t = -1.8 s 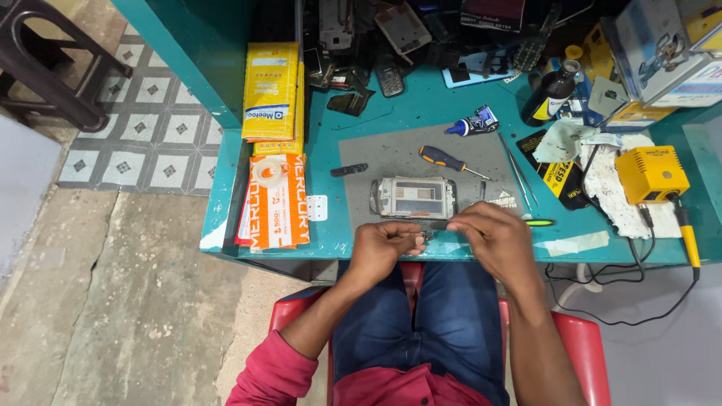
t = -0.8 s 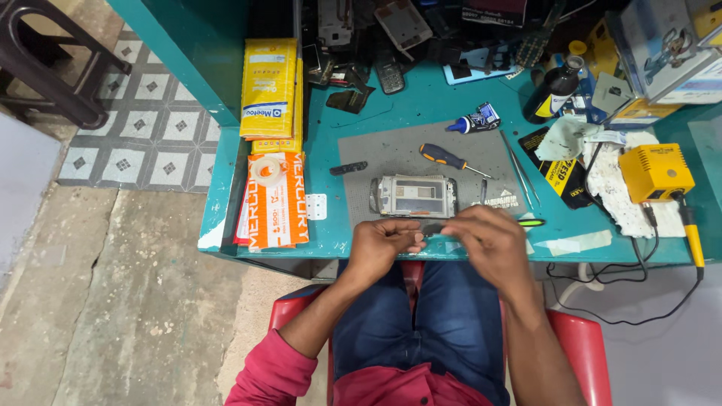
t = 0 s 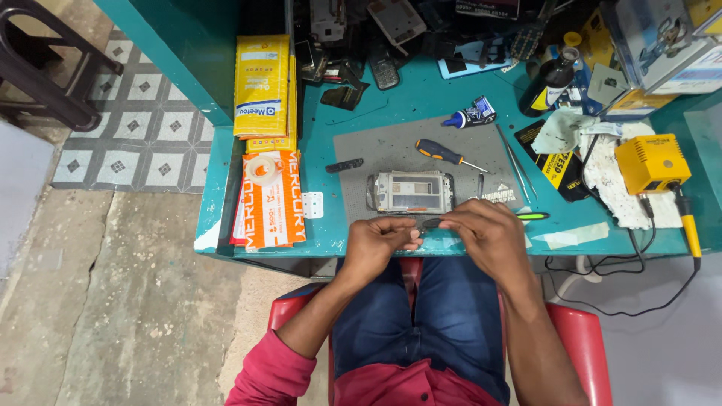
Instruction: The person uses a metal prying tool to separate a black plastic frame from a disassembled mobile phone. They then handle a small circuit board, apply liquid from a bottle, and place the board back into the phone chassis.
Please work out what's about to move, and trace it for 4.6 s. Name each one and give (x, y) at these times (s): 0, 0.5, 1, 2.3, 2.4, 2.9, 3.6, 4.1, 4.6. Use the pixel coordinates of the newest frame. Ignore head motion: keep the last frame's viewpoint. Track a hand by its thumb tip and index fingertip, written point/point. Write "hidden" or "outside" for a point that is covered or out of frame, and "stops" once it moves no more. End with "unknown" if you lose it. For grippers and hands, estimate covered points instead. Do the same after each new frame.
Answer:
green and black toothbrush: (521, 217) (514, 218) (525, 218) (447, 219) (443, 220) (465, 261) (456, 270) (450, 254) (452, 237)
left hand: (410, 230)/(413, 222) (409, 230)/(412, 224) (409, 231)/(411, 224) (409, 235)/(413, 223) (409, 236)/(414, 223) (412, 246)/(418, 231) (410, 244)/(417, 239) (421, 253)/(422, 238) (416, 251)/(420, 236)
right hand: (449, 227)/(444, 221) (447, 228)/(442, 222) (450, 226)/(443, 220) (446, 226)/(446, 212) (437, 235)/(437, 216) (430, 245)/(429, 240) (421, 256)/(424, 245) (447, 252)/(446, 235) (444, 242)/(448, 226)

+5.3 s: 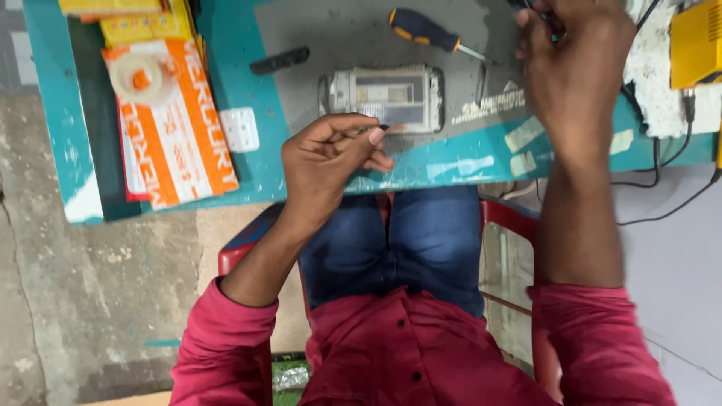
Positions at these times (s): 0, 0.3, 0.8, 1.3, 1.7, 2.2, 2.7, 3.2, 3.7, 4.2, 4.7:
small circuit board: (380, 127) (354, 87) (356, 87) (346, 92) (335, 105) (350, 88) (369, 109) (375, 114) (380, 118) stops
green and black toothbrush: (526, 9) (502, 54) (502, 54) (502, 54) (502, 54) (502, 54) (502, 54) (502, 54) hidden hidden hidden
dark bottle with label: hidden hidden hidden outside outside outside (480, 44) (434, 33) (427, 33) stops
left hand: (370, 137)/(375, 123) (340, 95)/(356, 90) (337, 97)/(354, 89) (323, 98)/(332, 91) (320, 100)/(324, 91) (343, 107)/(353, 83) (350, 117)/(361, 104) (358, 122)/(368, 107) (361, 126)/(373, 112) stops
right hand: (537, 27)/(536, 14) outside outside (548, 13)/(542, 9) (542, 23)/(538, 19) (545, 38)/(540, 33) (469, 69)/(494, 4) (440, 66)/(415, 49) (423, 51)/(395, 51) (419, 49)/(394, 54) (420, 43)/(395, 55)

